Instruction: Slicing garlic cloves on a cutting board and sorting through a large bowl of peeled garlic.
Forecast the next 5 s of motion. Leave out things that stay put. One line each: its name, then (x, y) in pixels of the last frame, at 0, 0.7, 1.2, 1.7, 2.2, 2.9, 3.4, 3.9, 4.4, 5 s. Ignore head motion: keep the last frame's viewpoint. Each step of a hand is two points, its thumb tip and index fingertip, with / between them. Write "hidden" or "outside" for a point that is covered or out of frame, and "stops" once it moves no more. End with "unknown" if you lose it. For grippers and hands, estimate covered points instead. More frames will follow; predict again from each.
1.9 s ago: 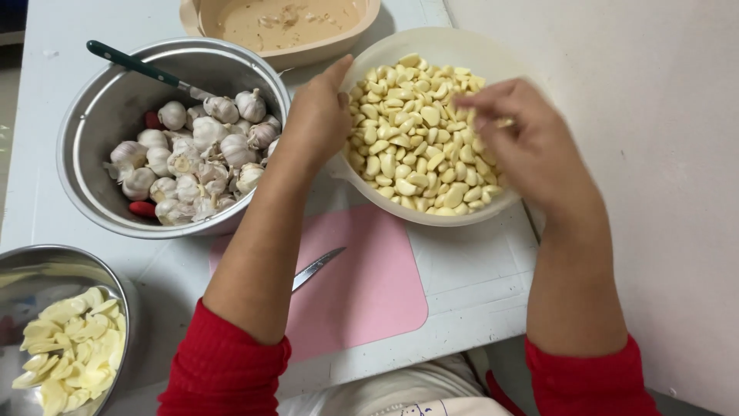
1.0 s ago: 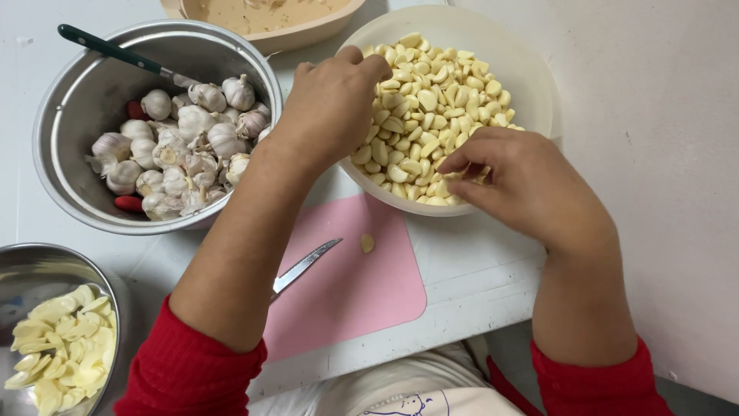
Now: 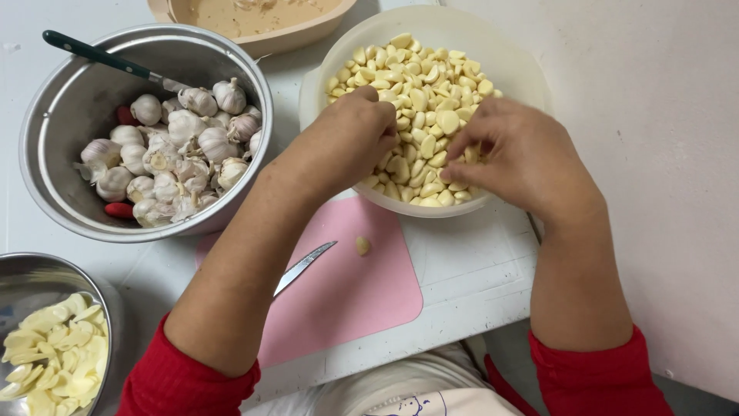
pair of peeled garlic cloves: hidden hidden (374, 253) (364, 259) (354, 265) stops
left hand: (387, 133)/(381, 144) (405, 109)/(420, 105) (377, 258)/(388, 260) (329, 273)/(355, 257) (379, 142)/(389, 140) (422, 70)/(406, 67) (454, 201)/(488, 178) (360, 121)/(377, 117) (400, 124)/(405, 107) (402, 123)/(428, 112)
right hand: (444, 177)/(452, 159) (443, 130)/(449, 115) (458, 170)/(451, 173) (454, 169)/(454, 183) (442, 167)/(451, 168) (400, 198)/(410, 187) (485, 152)/(481, 160) (493, 82)/(482, 89) (488, 94)/(470, 81) (463, 110)/(433, 100)

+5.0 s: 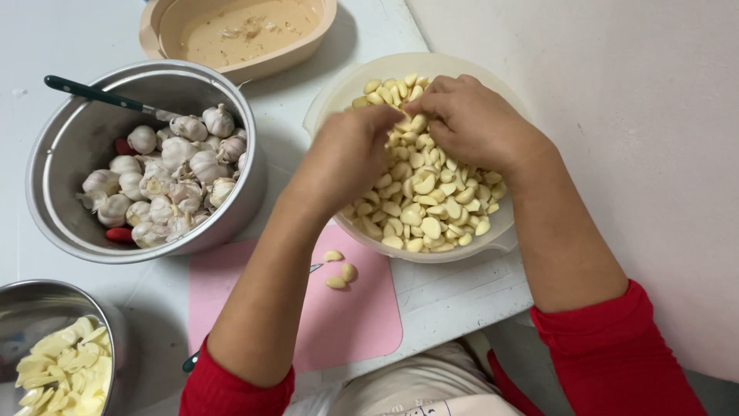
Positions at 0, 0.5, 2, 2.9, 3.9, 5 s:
small bunch of peeled garlic cloves: hidden hidden (475, 88) hidden hidden (470, 102)
left hand: (376, 134)/(401, 122) (367, 113)/(390, 99) (382, 97)/(397, 92) (380, 125)/(388, 113) (389, 114)/(417, 112) (414, 143)/(411, 137)
right hand: (433, 118)/(406, 110) (423, 109)/(422, 101) (446, 86)/(434, 89) (437, 108)/(404, 74) (449, 115)/(418, 118) (444, 111)/(426, 113)

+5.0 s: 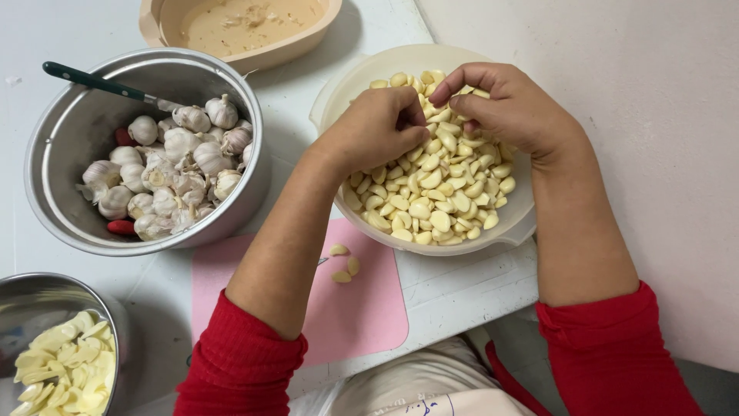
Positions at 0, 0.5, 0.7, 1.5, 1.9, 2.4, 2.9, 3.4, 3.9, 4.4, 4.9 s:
small bunch of peeled garlic cloves: hidden (417, 91) (383, 62) hidden hidden (351, 262) (342, 260) stops
small bunch of peeled garlic cloves: (479, 95) (487, 88) (483, 95) hidden hidden (359, 275) stops
left hand: (423, 135)/(420, 130) (414, 99)/(428, 89) (387, 76)/(397, 56) (341, 274)/(338, 238) (365, 282)/(336, 236) (376, 288)/(341, 242) (403, 171)/(370, 129) (435, 153)/(407, 128) (362, 126)/(369, 94) (337, 156)/(292, 123) (334, 145)/(327, 119)
right hand: (454, 103)/(436, 105) (454, 102)/(443, 86) (476, 89)/(466, 73) (349, 268)/(338, 255) (356, 282)/(340, 250) (498, 225)/(492, 205) (498, 131)/(475, 118) (481, 137)/(462, 122) (494, 148)/(461, 119) (504, 145)/(526, 93) (521, 138)/(510, 112)

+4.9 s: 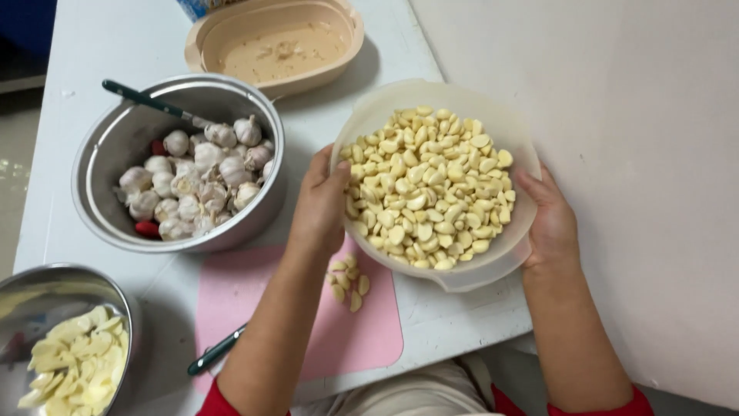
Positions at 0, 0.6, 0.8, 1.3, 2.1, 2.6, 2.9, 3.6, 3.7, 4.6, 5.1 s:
translucent plastic bowl of peeled garlic: (434, 184) (426, 164) (437, 135) (423, 167) (417, 161) stops
handful of peeled garlic cloves: hidden hidden hidden hidden (349, 109) hidden hidden hidden (373, 123) (291, 129) hidden
left hand: (346, 163)/(342, 140) (319, 146)/(324, 125) (305, 139)/(309, 111) (320, 151)/(314, 129) (352, 114)/(358, 101) (323, 114)/(334, 101) (320, 112)/(331, 100) (386, 147)/(385, 142) (373, 127)/(374, 119) (311, 117)/(301, 107) (364, 178)/(360, 177)
right hand: (517, 168)/(509, 145) (526, 157)/(527, 131) (545, 142)/(553, 110) (508, 155)/(527, 125) (445, 155)/(434, 136) (395, 145)/(381, 132) (412, 133)/(396, 124) (447, 125)/(431, 120) (449, 119)/(436, 112) (366, 187)/(358, 165) (410, 133)/(412, 106)

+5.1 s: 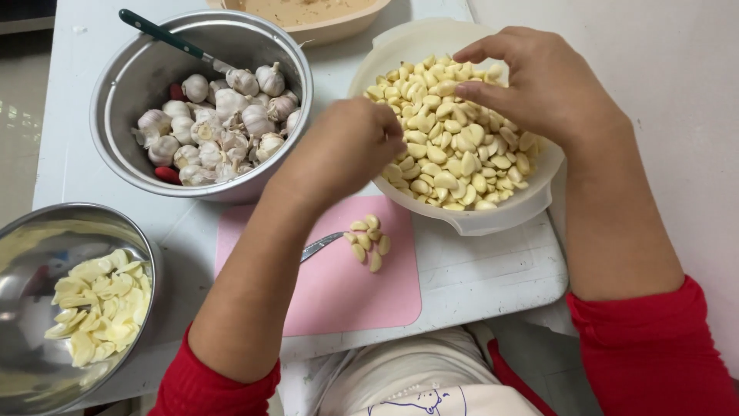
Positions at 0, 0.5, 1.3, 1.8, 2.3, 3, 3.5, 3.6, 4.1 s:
handful of peeled garlic cloves: hidden hidden hidden hidden (357, 134) (379, 223) hidden hidden hidden
handful of peeled garlic cloves: hidden hidden hidden (451, 193) (492, 173) (385, 230) hidden hidden hidden
left hand: (398, 142)/(392, 141) (388, 126)/(399, 122) (379, 129)/(389, 133) (412, 132)/(403, 136) (355, 113)/(367, 116) (372, 239)/(364, 196) (392, 243)/(377, 199) (393, 242)/(385, 201) (401, 179)/(401, 146)
right hand: (454, 93)/(457, 63) (421, 152)/(417, 145) (497, 108)/(486, 108) (448, 203)/(452, 189) (495, 148)/(477, 157) (381, 238)/(375, 196) (382, 261)/(383, 205) (383, 281)/(380, 222) (522, 109)/(516, 78)

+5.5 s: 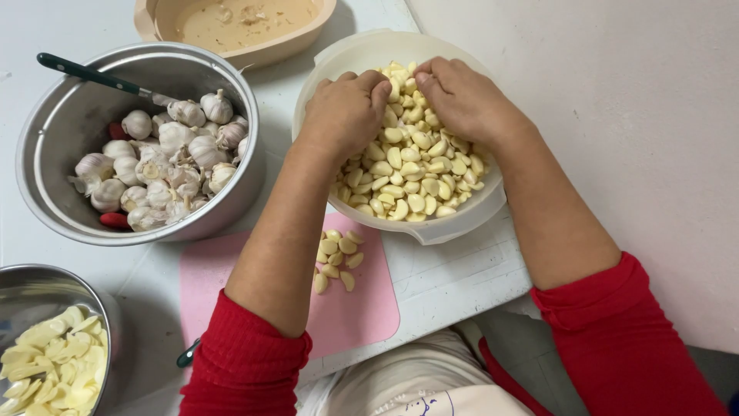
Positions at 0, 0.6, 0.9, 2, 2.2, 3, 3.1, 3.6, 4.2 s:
left hand: (384, 80)/(386, 86) (377, 68)/(394, 90) (380, 68)/(400, 90) (393, 100)/(392, 89) (381, 77)/(383, 73) (383, 101)/(378, 102) (377, 89)/(373, 93) (367, 86)/(375, 82) (417, 151)/(408, 134)
right hand: (420, 75)/(418, 79) (428, 69)/(413, 91) (429, 82)/(413, 92) (450, 105)/(423, 71) (444, 99)/(424, 76) (442, 78)/(426, 79) (421, 129)/(413, 102) (415, 120)/(413, 109) (432, 88)/(420, 93)

